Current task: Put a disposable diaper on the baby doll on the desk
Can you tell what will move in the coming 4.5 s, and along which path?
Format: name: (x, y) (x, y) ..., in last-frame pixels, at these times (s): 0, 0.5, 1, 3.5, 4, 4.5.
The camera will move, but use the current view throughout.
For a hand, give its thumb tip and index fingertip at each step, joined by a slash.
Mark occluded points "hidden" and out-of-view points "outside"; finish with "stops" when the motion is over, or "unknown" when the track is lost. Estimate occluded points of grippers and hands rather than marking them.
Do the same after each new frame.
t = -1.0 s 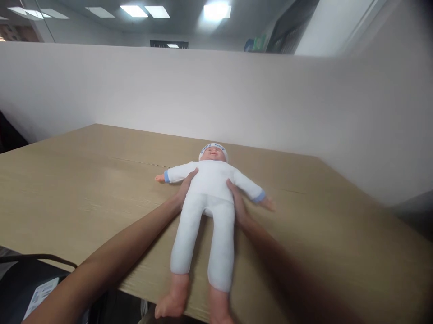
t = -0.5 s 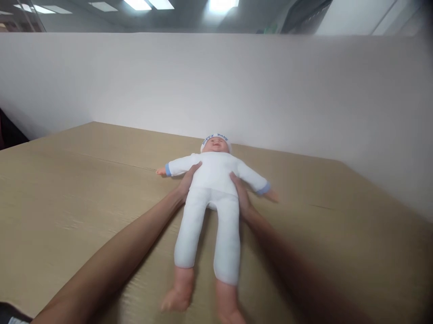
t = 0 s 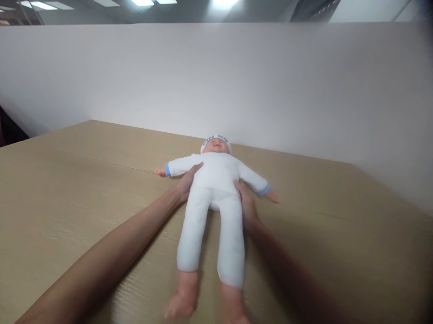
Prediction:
left hand: (205, 163)/(216, 168) (204, 161)/(219, 169) (205, 163)/(216, 168) outside outside unknown

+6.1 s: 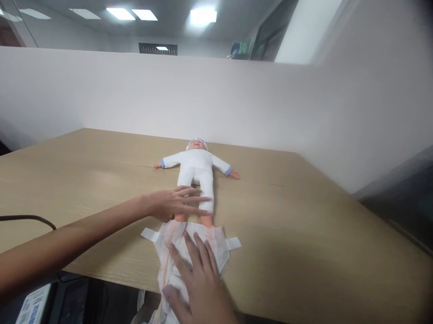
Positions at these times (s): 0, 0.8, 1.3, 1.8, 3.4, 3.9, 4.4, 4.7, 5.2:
white disposable diaper: (189, 274) (187, 266) (187, 255) (188, 233) (188, 210) stops
left hand: (174, 212)/(209, 213) (202, 206)/(216, 205) (214, 177)/(219, 167) (211, 166)/(216, 156) (208, 160)/(212, 149) (210, 165)/(215, 153) (207, 187)/(213, 175) (202, 206)/(213, 197) (176, 212)/(184, 204)
right hand: (170, 287)/(170, 245) (171, 276)/(172, 235) (176, 225)/(174, 201) (177, 203)/(178, 188) (183, 185)/(180, 180) (224, 193)/(221, 191) (217, 198)/(217, 188) (211, 202)/(215, 184) (223, 212)/(208, 201)

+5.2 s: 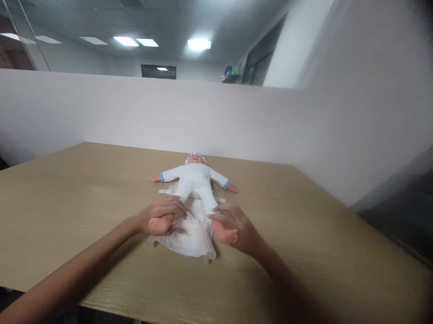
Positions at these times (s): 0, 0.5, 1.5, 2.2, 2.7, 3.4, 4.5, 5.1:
baby doll in white outfit: (195, 182) (194, 181) (193, 181) (194, 184) (193, 191) (190, 192) (191, 188) (191, 188)
white disposable diaper: (189, 227) (189, 227) (189, 227) (189, 227) (188, 243) (183, 247) (190, 203) (191, 200)
left hand: (178, 229)/(185, 220) (168, 225)/(175, 222) (168, 232)/(175, 225) (170, 237)/(177, 233) (158, 268)/(173, 246) (159, 262)/(171, 245) (165, 219)/(169, 204) (181, 177)/(178, 181)
right hand: (225, 228)/(210, 217) (224, 230)/(213, 226) (209, 258)/(202, 222) (214, 237)/(207, 233) (216, 250)/(210, 246) (205, 257)/(188, 253) (199, 190)/(201, 187) (210, 186)/(207, 189)

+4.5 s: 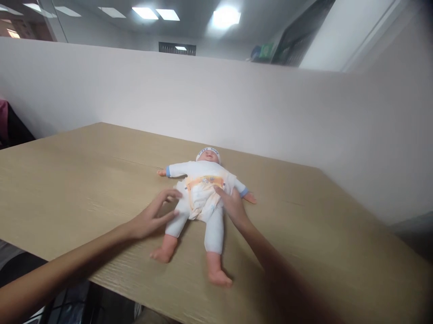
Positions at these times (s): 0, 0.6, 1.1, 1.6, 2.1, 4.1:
white disposable diaper: (202, 197) (203, 194) (202, 194) (202, 200) (202, 206) (202, 202)
left hand: (176, 211)/(181, 197) (196, 169)/(191, 172) (198, 170)/(194, 174) (226, 185)/(225, 182) (227, 203)/(225, 194) (228, 196)/(228, 165)
right hand: (214, 185)/(215, 182) (226, 182)/(221, 184) (224, 185)/(222, 190) (224, 188)/(225, 192) (237, 200)/(237, 200) unknown

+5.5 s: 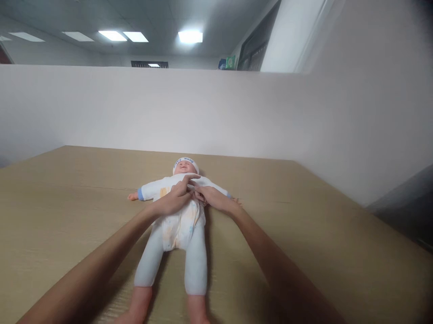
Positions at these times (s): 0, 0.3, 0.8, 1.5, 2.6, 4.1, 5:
left hand: (193, 193)/(200, 177) (191, 195)/(200, 177) (193, 195)/(201, 180) (159, 204)/(163, 199) (152, 206)/(148, 205) (146, 199)/(152, 195) (159, 190)/(161, 186)
right hand: (193, 186)/(204, 199) (191, 189)/(203, 199) (189, 194)/(204, 196) (185, 198)/(198, 196) (159, 215)/(158, 211) (179, 195)/(177, 194) (179, 197)/(176, 193)

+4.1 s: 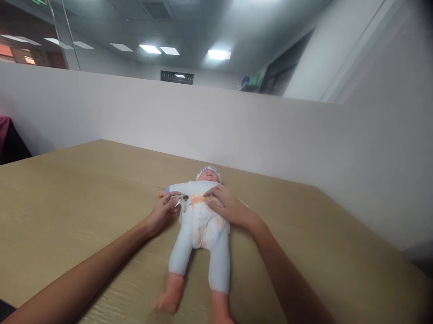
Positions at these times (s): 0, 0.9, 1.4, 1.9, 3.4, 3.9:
left hand: (178, 197)/(180, 195) (190, 191)/(189, 188) unknown
right hand: (208, 199)/(206, 198) (206, 201)/(203, 197) (205, 200)/(202, 197) (204, 200)/(201, 196) (209, 193)/(205, 193) (213, 274)/(206, 271)

